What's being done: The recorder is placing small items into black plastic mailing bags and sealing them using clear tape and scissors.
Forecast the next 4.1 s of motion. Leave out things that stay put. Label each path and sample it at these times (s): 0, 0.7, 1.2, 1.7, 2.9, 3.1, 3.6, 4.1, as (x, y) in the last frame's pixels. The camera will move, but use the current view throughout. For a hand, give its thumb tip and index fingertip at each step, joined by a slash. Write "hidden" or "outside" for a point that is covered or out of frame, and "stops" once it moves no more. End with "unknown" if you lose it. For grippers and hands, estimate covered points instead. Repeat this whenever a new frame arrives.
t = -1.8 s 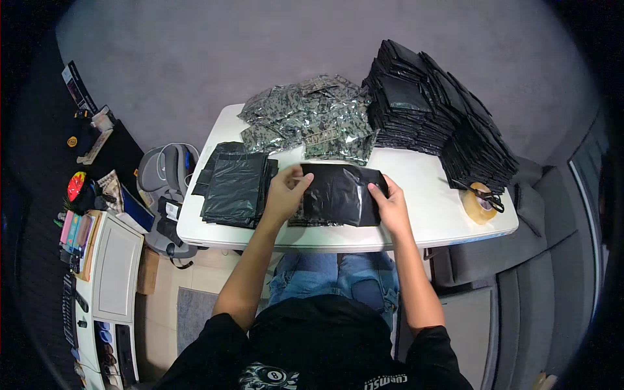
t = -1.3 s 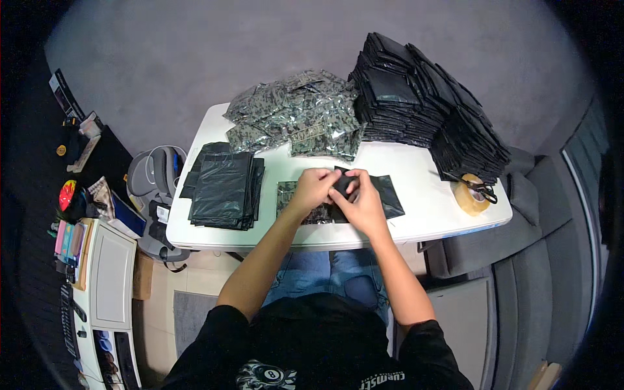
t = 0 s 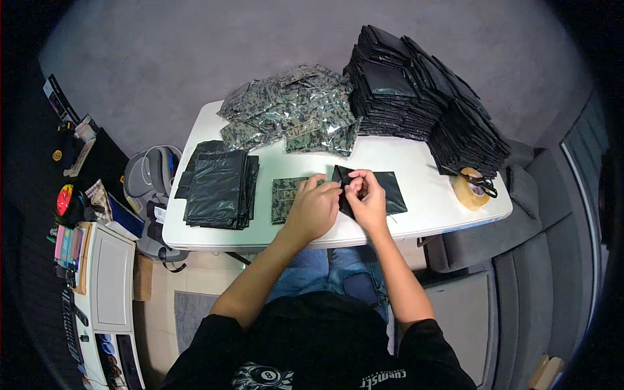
black plastic mailing bag: (371, 192) (368, 190) (369, 190) (368, 190) (363, 188) stops
camouflage item in clear wrapper: (298, 200) (298, 200) (299, 201) (305, 193) (312, 200) (312, 200) (308, 209) (307, 205)
left hand: (335, 200)/(339, 191) (316, 204)/(310, 177) (323, 204)/(316, 177) (299, 182)/(293, 178) (315, 197)/(315, 190) (318, 199)/(320, 195) (307, 191)/(294, 179) (302, 189)/(306, 192)
right hand: (346, 188)/(350, 177) (340, 192)/(343, 182) (341, 190)/(343, 181) (338, 193)/(341, 183) (336, 197)/(337, 186) (337, 196)/(337, 186) (333, 201)/(331, 191) (330, 197)/(328, 185)

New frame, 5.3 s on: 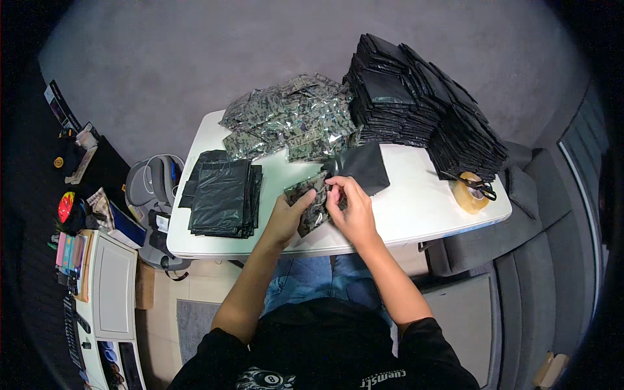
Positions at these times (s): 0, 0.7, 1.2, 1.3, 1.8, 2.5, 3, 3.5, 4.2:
black plastic mailing bag: (357, 172) (345, 160) (342, 163) (348, 170) (352, 173) (340, 166) (339, 190) (348, 185) (337, 185)
camouflage item in clear wrapper: (311, 203) (308, 202) (308, 199) (313, 201) (312, 199) (310, 183) (336, 190) (345, 182) hidden
left hand: (310, 189)/(317, 187) (297, 181)/(310, 183) (298, 177)/(308, 181) (308, 181)/(316, 187) (311, 180)/(322, 189) (306, 177)/(317, 179) (324, 210)/(326, 197) (324, 193)/(326, 187) (322, 188)/(322, 173)
right hand: (330, 193)/(331, 180) (329, 197)/(329, 186) (331, 200)/(331, 189) (329, 197)/(328, 185) (324, 196)/(323, 186) (320, 199)/(321, 183) (346, 181)/(345, 163) (351, 160)/(354, 145) (340, 154)/(352, 145)

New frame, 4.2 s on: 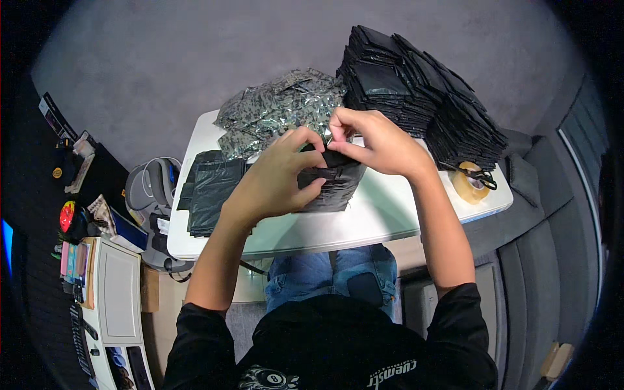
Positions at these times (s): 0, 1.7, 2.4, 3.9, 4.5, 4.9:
black plastic mailing bag: (331, 181) (317, 167) (332, 181) (332, 181) (321, 179) (323, 176)
left hand: (317, 185)/(316, 170) (296, 168)/(295, 151) (309, 164)/(295, 117) (313, 172)/(307, 158) (306, 168)/(301, 156) (306, 171)/(301, 157)
right hand: (333, 150)/(345, 139) (353, 150)/(356, 134) (332, 157)/(344, 145) (352, 175)/(360, 159) stops

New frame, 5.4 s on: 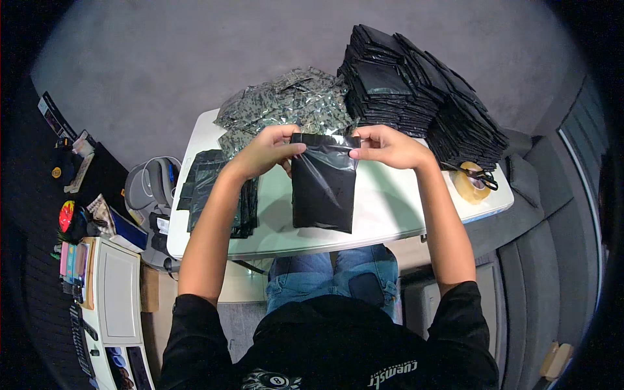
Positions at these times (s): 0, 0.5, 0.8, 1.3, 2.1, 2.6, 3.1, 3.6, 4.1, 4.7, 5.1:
black plastic mailing bag: (324, 182) (327, 204) (326, 203) (326, 203) (326, 203) (326, 203) (326, 203) (328, 202) (328, 162) (328, 206) (326, 206)
left hand: (305, 155)/(303, 150) (321, 199)/(322, 175) (338, 216)/(327, 181) (334, 216)/(320, 184) (330, 215)/(318, 184) (333, 217)/(317, 184) (326, 211)/(309, 182) (310, 176)/(298, 175) (295, 179)/(294, 171) (333, 203)/(320, 172) (337, 210)/(321, 172)
right hand: (349, 159)/(349, 154) (336, 188)/(340, 165) (325, 205)/(331, 179) (323, 205)/(333, 179) (320, 214)/(336, 183) (324, 223)/(336, 185) (325, 225)/(343, 187) (340, 175)/(347, 173) (357, 184)/(359, 177) (322, 191)/(324, 167) (321, 200)/(326, 170)

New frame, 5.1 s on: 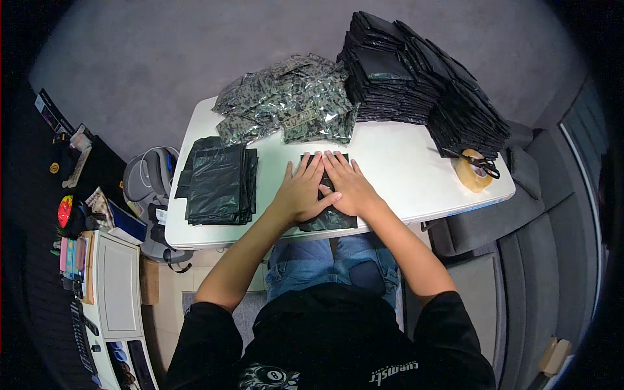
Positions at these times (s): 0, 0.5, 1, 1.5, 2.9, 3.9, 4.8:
black plastic mailing bag: (327, 192) (327, 192) (327, 193) (329, 206) (334, 173) (327, 185) (327, 185)
left hand: (338, 196)/(322, 158) (339, 200)/(322, 159) (327, 209)/(316, 172) (300, 249)/(320, 216) (314, 153)/(311, 157) (338, 192)/(323, 158) (335, 191)/(318, 159)
right hand: (321, 186)/(327, 156) (321, 193)/(329, 160) (326, 196)/(333, 167) (354, 244)/(342, 214) (348, 138)/(359, 147) (324, 182)/(326, 156) (319, 190)/(332, 159)

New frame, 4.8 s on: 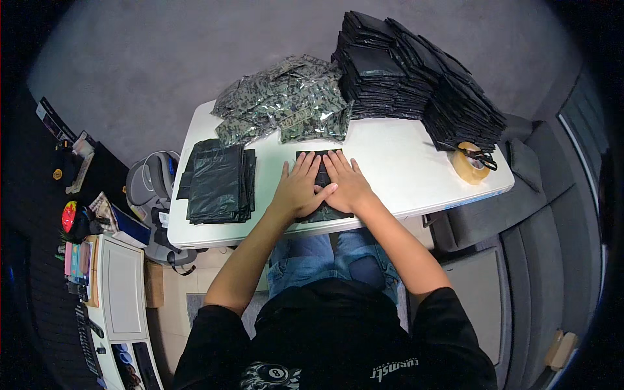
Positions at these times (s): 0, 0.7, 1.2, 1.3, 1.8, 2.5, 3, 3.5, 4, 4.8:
small piece of clear tape: hidden hidden hidden hidden hidden (504, 189) (506, 198) (307, 116) (324, 139) (320, 178)
left hand: (332, 187)/(315, 156) (321, 190)/(303, 155) (305, 179)/(305, 172) (329, 178)/(326, 179) (479, 194)/(470, 192) (502, 188)/(501, 185) (496, 204)/(500, 193) (327, 149)/(305, 118) (340, 174)/(320, 138) (322, 234)/(324, 186)
right hand: (317, 186)/(328, 156) (318, 204)/(337, 159) (374, 216)/(372, 198) (394, 217)/(394, 211) (501, 218)/(492, 228) (498, 213)/(491, 213) (482, 217)/(476, 219) (350, 166)/(347, 162) (319, 178)/(323, 149) (333, 205)/(327, 177)

